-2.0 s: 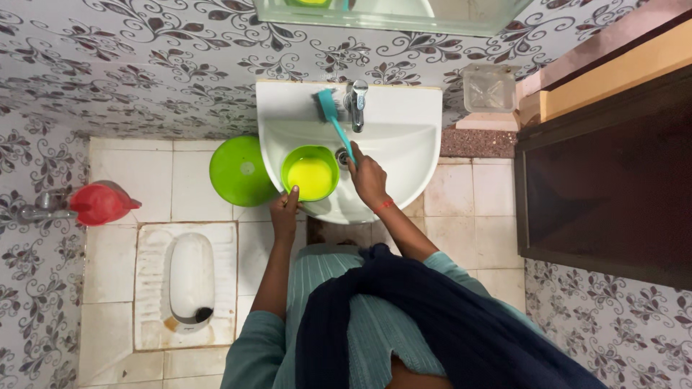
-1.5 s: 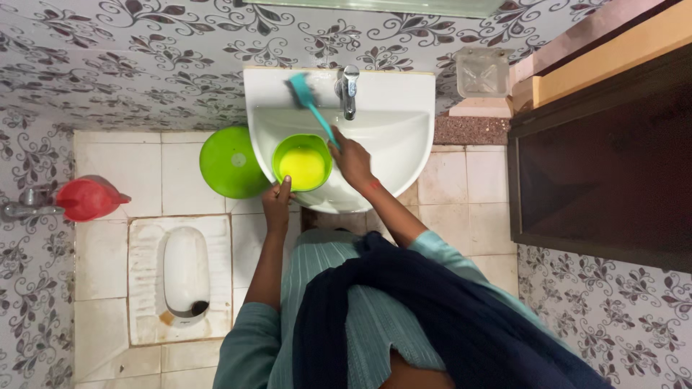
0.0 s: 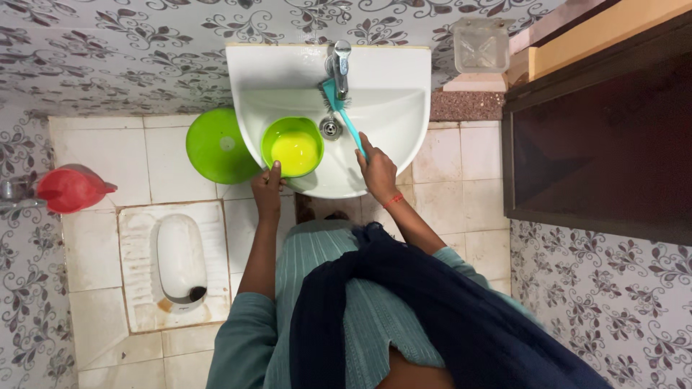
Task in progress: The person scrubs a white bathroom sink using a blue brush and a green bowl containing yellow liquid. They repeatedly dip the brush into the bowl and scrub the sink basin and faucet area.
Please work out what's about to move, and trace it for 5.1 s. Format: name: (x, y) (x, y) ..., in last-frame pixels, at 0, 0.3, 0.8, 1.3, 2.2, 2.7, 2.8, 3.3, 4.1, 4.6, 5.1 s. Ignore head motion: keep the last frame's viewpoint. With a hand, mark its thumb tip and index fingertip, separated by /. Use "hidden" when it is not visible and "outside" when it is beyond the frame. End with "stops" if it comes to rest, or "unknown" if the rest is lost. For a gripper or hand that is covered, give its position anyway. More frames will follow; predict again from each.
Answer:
blue scrub brush: (347, 120) (301, 110) (323, 112) (346, 133) (319, 164) (327, 165) (328, 154) (316, 87) (305, 87) (291, 83) (281, 74)
right hand: (355, 152)/(360, 131) (317, 144)/(318, 121) (335, 143)/(338, 122) (356, 163)/(360, 143) (343, 183)/(338, 168) (351, 185)/(346, 165) (353, 179)/(349, 159) (325, 122)/(331, 102) (321, 124)/(325, 103) (311, 119)/(314, 97) (302, 109)/(305, 87)

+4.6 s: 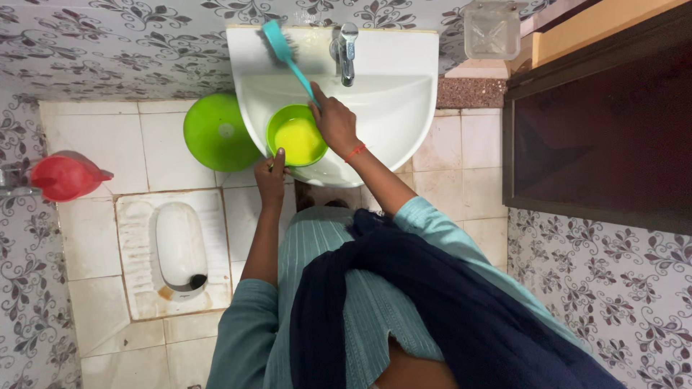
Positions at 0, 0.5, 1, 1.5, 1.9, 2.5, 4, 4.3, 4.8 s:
blue scrub brush: (294, 67) (284, 58) (291, 56) (328, 64) (256, 52) (287, 57) (391, 134) (358, 132) (383, 117)
right hand: (315, 106)/(318, 83) (305, 96)/(308, 73) (311, 91)/(312, 69) (340, 102)/(344, 79) (281, 88)/(280, 64) (304, 95)/(306, 72) (393, 161)/(400, 144) (368, 137)/(370, 148) (397, 122)/(382, 121)

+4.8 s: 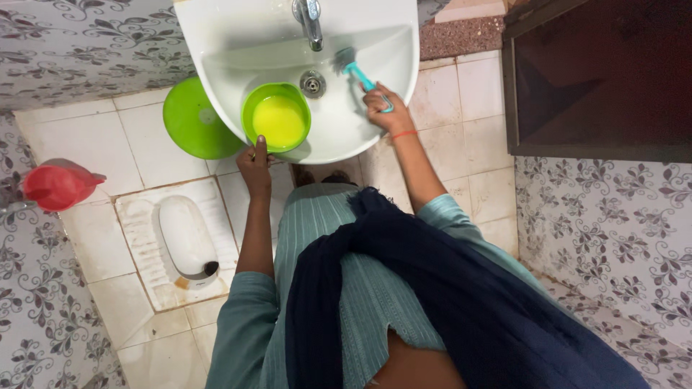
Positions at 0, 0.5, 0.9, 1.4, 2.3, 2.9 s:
blue scrub brush: (363, 79) (304, 91) (357, 82) (347, 97) (358, 79) (362, 77)
green bowl with yellow liquid: (276, 118) (273, 115) (275, 116) (261, 109) (260, 105) (258, 103)
left hand: (261, 138)/(272, 155) (258, 137)/(268, 154) (260, 136)/(271, 151) (245, 129)/(256, 148) (240, 123)/(249, 142) (238, 122)/(247, 144)
right hand: (379, 82)/(363, 84) (317, 87)/(309, 95) (367, 97)/(370, 94) (358, 108)/(357, 104) (369, 95)/(368, 89) (375, 95)/(374, 87)

